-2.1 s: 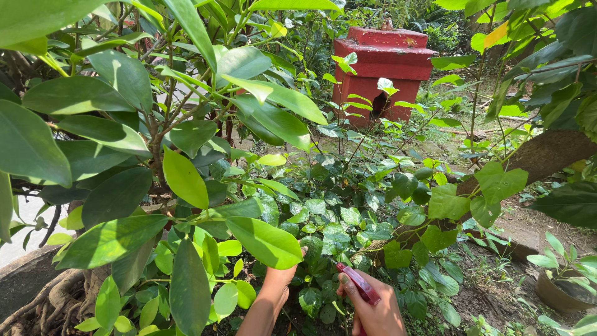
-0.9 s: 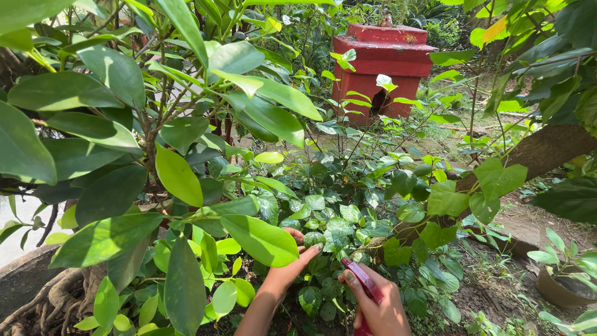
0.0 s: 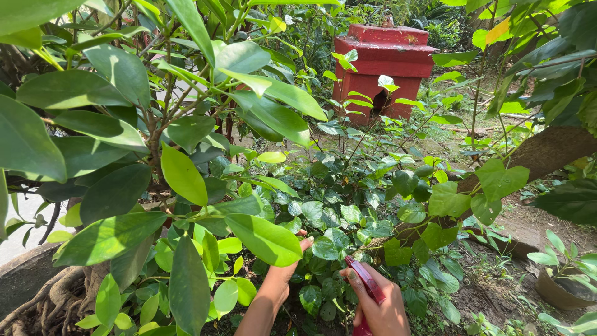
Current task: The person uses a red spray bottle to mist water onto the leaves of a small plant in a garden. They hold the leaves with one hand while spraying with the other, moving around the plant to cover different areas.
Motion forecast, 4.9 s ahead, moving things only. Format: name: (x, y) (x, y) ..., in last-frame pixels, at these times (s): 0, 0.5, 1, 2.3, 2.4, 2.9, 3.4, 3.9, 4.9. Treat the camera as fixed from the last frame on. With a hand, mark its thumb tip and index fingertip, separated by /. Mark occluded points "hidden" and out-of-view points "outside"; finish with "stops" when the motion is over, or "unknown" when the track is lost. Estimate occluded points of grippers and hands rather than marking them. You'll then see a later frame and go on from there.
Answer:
red spray bottle: (370, 286) (372, 286) (382, 282) (387, 287) stops
left hand: (310, 243)/(306, 236) (307, 242)/(302, 235) (308, 244)/(303, 238) (322, 267)/(321, 247) (325, 266)/(321, 240) (322, 256)/(322, 241) (323, 253)/(307, 246) (322, 256)/(305, 244) (344, 278)/(342, 259)
right hand: (347, 270)/(343, 273) (349, 270)/(346, 278) (361, 260)/(357, 278) (366, 270)/(361, 279) (366, 270)/(361, 278) (366, 274)/(371, 270) (364, 273)/(363, 277) (368, 275)/(369, 275) (365, 276)/(368, 273)

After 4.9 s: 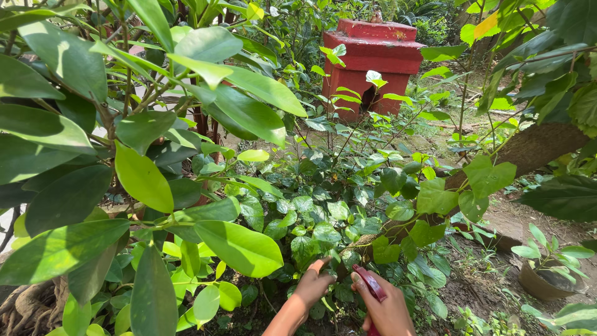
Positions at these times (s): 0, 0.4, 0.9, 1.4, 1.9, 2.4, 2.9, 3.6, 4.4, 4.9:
red spray bottle: (375, 288) (375, 289) (370, 294) (369, 298) (373, 285) (370, 278) (376, 274) (371, 271) (373, 271) (381, 273)
left hand: (333, 278)/(332, 259) (324, 268)/(323, 254) (325, 267)/(322, 252) (328, 263)/(328, 255) (345, 270)/(344, 258) (356, 305)/(351, 245) (372, 312)/(343, 248) (364, 313)/(339, 236) (351, 238)/(346, 222) (349, 240)/(347, 221)
right hand: (355, 277)/(357, 274) (354, 278)/(357, 276) (350, 285)/(351, 283) (349, 290)/(351, 284) (354, 273)/(355, 268) (359, 252)/(361, 247) (366, 248)/(360, 250) (348, 271)/(357, 239) (350, 267)/(360, 243) (358, 269)/(362, 250)

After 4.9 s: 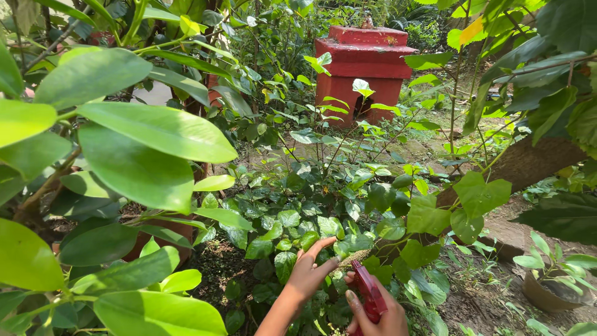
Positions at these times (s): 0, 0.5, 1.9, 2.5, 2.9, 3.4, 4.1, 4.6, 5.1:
red spray bottle: (371, 299) (375, 300) (390, 301) (391, 301) (388, 301) (392, 302) (411, 296) (415, 293) (414, 291)
left hand: (337, 262)/(335, 240) (340, 255)/(344, 240) (327, 258)/(338, 243) (329, 260)/(334, 238) (330, 261)/(330, 236) (357, 275)/(355, 241) (382, 252)/(386, 228) (375, 251)/(378, 223) (372, 257)/(375, 232)
right hand: (346, 295)/(351, 273) (353, 294)/(353, 278) (369, 288)/(367, 286) (369, 286)/(367, 297) (368, 288)/(367, 282) (382, 270)/(380, 267) (392, 273)/(388, 271) (397, 272)/(389, 277) (395, 276)/(392, 271)

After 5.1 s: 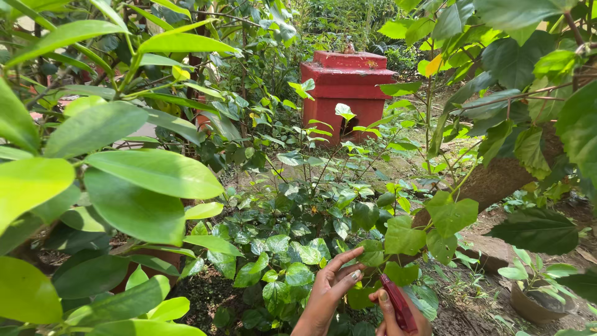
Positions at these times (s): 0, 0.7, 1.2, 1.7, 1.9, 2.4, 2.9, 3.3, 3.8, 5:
red spray bottle: (401, 309) (397, 311) (395, 311) (392, 311) (388, 311) (370, 313) (364, 330) (358, 332) (354, 331) (362, 335)
left hand: (357, 275)/(360, 250) (355, 280)/(356, 251) (357, 286)/(357, 254) (357, 278)/(356, 246) (357, 276)/(358, 247) (345, 271)/(351, 248) (330, 270)/(326, 247) (326, 255)/(299, 233) (324, 252)/(319, 244) (320, 246)/(327, 245)
right hand: (382, 294)/(380, 289) (377, 298)/(375, 291) (375, 297)/(372, 292) (375, 291)/(371, 289) (371, 291)/(367, 288) (361, 288)/(358, 279) (354, 286)/(351, 281) (346, 287)/(341, 281) (340, 289)/(336, 281) (343, 290)/(342, 288)

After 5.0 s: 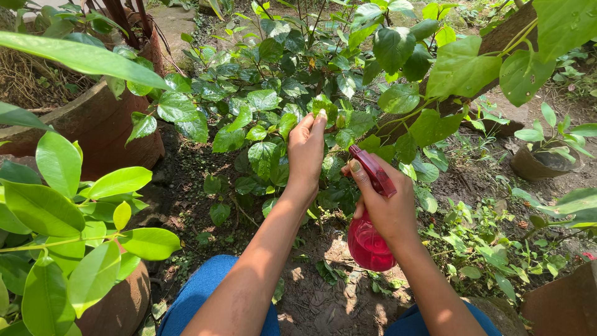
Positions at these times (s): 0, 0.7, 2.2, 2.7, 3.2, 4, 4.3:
red spray bottle: (371, 217) (380, 217) (387, 219) (386, 217) (402, 221) (439, 243) (433, 229)
left hand: (321, 115)/(330, 115) (347, 134)/(326, 114) (345, 135)/(330, 119) (351, 134)/(323, 101) (388, 137)/(389, 117) (411, 139)/(405, 132) (420, 142)/(413, 126)
right hand: (352, 165)/(349, 165) (365, 162)/(360, 159) (369, 157)/(364, 166) (374, 158)/(369, 159) (404, 163)/(392, 166) (450, 186)/(432, 186) (444, 174)/(429, 171)

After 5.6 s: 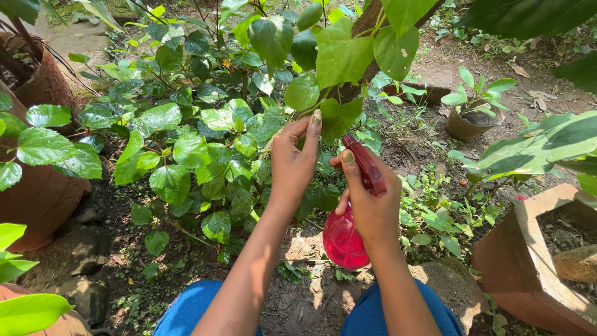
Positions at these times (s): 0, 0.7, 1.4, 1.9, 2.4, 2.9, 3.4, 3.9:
red spray bottle: (350, 211) (351, 214) (358, 223) (325, 235) (323, 233) (327, 227) stops
left hand: (319, 120)/(318, 118) (321, 121)/(319, 119) (304, 131)/(293, 119) (304, 144)/(290, 137) (287, 133)/(303, 127) (279, 132)/(302, 126) stops
right hand: (347, 155)/(338, 160) (351, 154)/(340, 157) (344, 165)/(338, 164) (297, 181)/(300, 177) (298, 173)/(299, 173) (307, 169)/(309, 165) stops

